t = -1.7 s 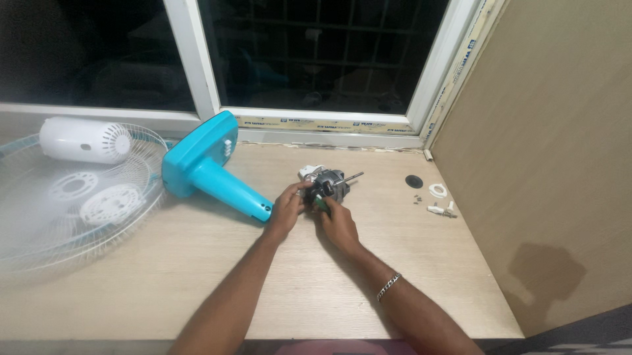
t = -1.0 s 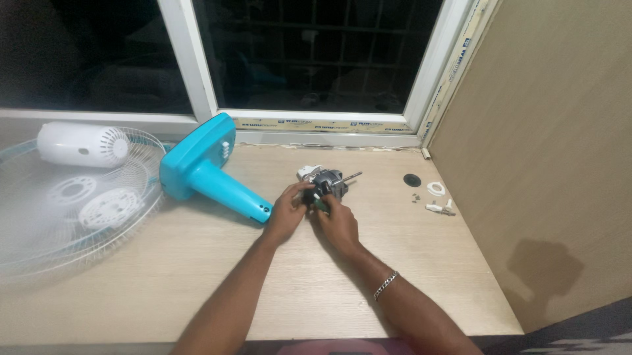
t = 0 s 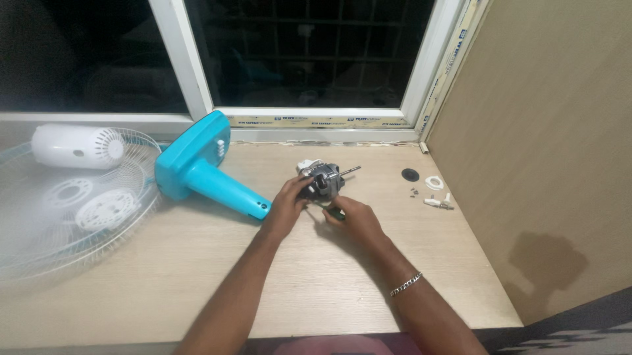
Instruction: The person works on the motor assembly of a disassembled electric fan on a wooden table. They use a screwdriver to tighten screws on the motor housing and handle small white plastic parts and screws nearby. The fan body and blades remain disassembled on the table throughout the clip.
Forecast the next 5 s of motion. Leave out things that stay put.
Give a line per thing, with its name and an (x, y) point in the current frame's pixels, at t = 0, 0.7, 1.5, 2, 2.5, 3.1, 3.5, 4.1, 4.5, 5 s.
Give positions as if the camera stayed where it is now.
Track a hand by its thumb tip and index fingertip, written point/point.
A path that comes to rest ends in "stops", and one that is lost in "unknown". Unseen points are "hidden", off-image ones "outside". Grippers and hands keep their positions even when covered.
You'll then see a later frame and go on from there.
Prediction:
right hand: (318, 226)/(324, 210) (316, 228)/(325, 220) (322, 220)/(323, 214) (322, 217)/(328, 214) (319, 220)/(326, 217) (318, 219)/(324, 224) (319, 223)/(323, 222) (326, 218)/(327, 216) (325, 220)/(329, 210) (326, 213)/(326, 218)

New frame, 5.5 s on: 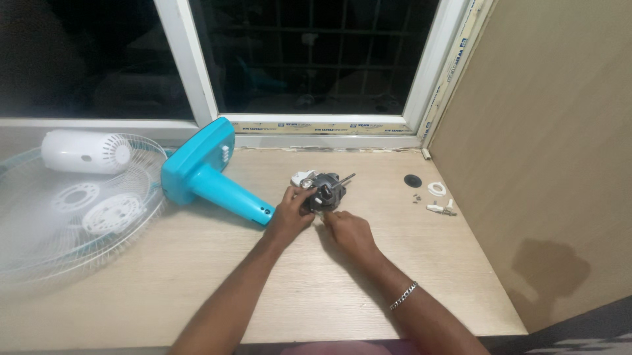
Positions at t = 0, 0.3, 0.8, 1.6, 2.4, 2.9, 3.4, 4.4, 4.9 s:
left hand: (314, 217)/(316, 190) (313, 218)/(317, 191) (315, 220)/(315, 192) (317, 220)/(315, 193) (318, 222)/(316, 194) (315, 220)/(316, 192) (317, 222)/(314, 195) (247, 295)/(251, 270) (213, 315)/(219, 285)
right hand: (321, 223)/(322, 214) (320, 216)/(312, 225) (316, 224)/(322, 218) (321, 227)/(325, 227) (322, 225)/(326, 227) (322, 217)/(320, 229) (318, 212)/(324, 225) (404, 193)/(406, 192) (414, 190)/(415, 186)

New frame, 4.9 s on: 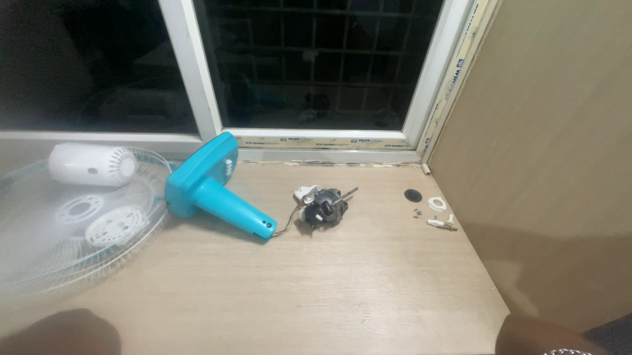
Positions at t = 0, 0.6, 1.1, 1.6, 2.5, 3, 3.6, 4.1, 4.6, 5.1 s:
green-handled screwdriver: hidden hidden hidden (354, 192) (343, 219) (343, 219) (343, 222) (343, 221) stops
left hand: (220, 322)/(225, 293) (217, 297)/(220, 274) (217, 314)/(225, 288) (322, 202)/(318, 193) (320, 212)/(313, 206) (317, 210)/(315, 203) (317, 221)/(315, 204) stops
right hand: (413, 204)/(414, 199) (428, 205)/(426, 196) (559, 251)/(527, 216) (355, 203)/(350, 187) (337, 223)/(339, 214) (338, 223)/(340, 213) (336, 226)/(341, 218) (337, 224)/(342, 219) (335, 225)/(341, 219) (339, 222)/(347, 215)

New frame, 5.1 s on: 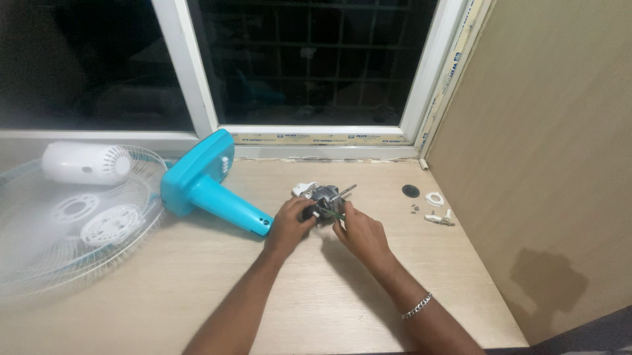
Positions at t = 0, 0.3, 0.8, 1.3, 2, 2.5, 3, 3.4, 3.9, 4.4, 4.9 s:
green-handled screwdriver: (337, 217) (333, 218) (335, 214) (336, 211) (337, 217) (342, 216) (352, 204) (357, 209) (347, 215) (333, 221) (326, 222)
left hand: (315, 220)/(314, 202) (316, 220)/(315, 203) (318, 221)/(317, 203) (318, 220)/(316, 203) (320, 222)/(311, 202) (322, 224)/(314, 204) (331, 230)/(317, 199) (332, 232)/(323, 201) (328, 229)/(320, 198) (319, 226)/(318, 198) (315, 221)/(315, 204)
right hand: (337, 220)/(345, 213) (332, 219)/(343, 223) (337, 215)/(344, 217) (337, 213)/(345, 214) (335, 219)/(341, 213) (340, 218)/(344, 213) (353, 207)/(354, 204) (354, 212)/(353, 206) (345, 218)/(346, 215) (333, 218)/(327, 226) (327, 220)/(322, 224)

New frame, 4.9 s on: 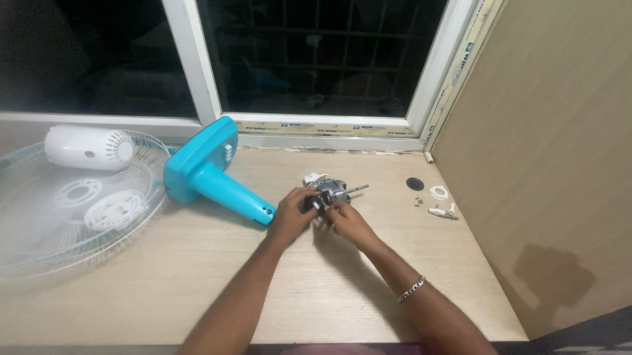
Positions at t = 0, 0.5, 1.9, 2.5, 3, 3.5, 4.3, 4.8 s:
green-handled screwdriver: (329, 211) (336, 205) (377, 189) (424, 208) (431, 219) (434, 233) stops
left hand: (318, 210)/(319, 193) (317, 214)/(315, 189) (318, 196)/(314, 188) (315, 192)/(314, 187) (299, 181)/(296, 175) (228, 185)/(196, 185) (252, 189)/(209, 194) (264, 188)/(244, 177)
right hand: (330, 209)/(325, 213) (335, 200)/(330, 203) (360, 205)/(368, 185) (414, 208)/(420, 200) (424, 221)/(432, 217) (364, 204)/(378, 186) (328, 222)/(336, 184) (339, 213)/(348, 182)

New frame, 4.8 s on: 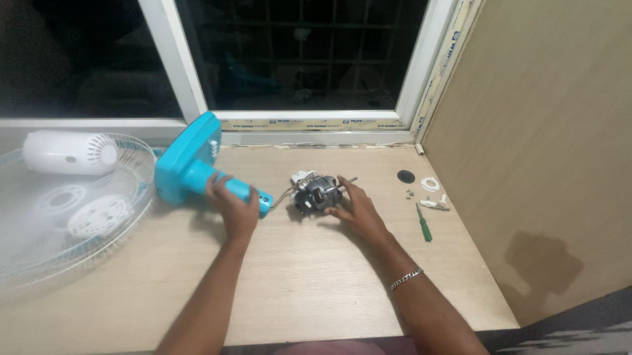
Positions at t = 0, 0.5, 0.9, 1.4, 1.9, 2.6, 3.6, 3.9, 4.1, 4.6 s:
left hand: (252, 188)/(230, 177) (328, 206)/(312, 178) (320, 202)/(302, 177) (298, 184)/(294, 182) (284, 181)/(276, 172) (302, 202)/(301, 188) (307, 212)/(304, 194) (300, 207)/(302, 190) (302, 212)/(305, 197) (315, 225)/(309, 205)
right hand: (327, 210)/(335, 178) (354, 188)/(361, 173) (356, 187)/(362, 176) (357, 185)/(360, 189) (333, 209)/(345, 188) (324, 214)/(327, 197) (327, 222)/(330, 198) (330, 216)/(334, 197) (336, 206)/(336, 199) (335, 209)/(334, 203)

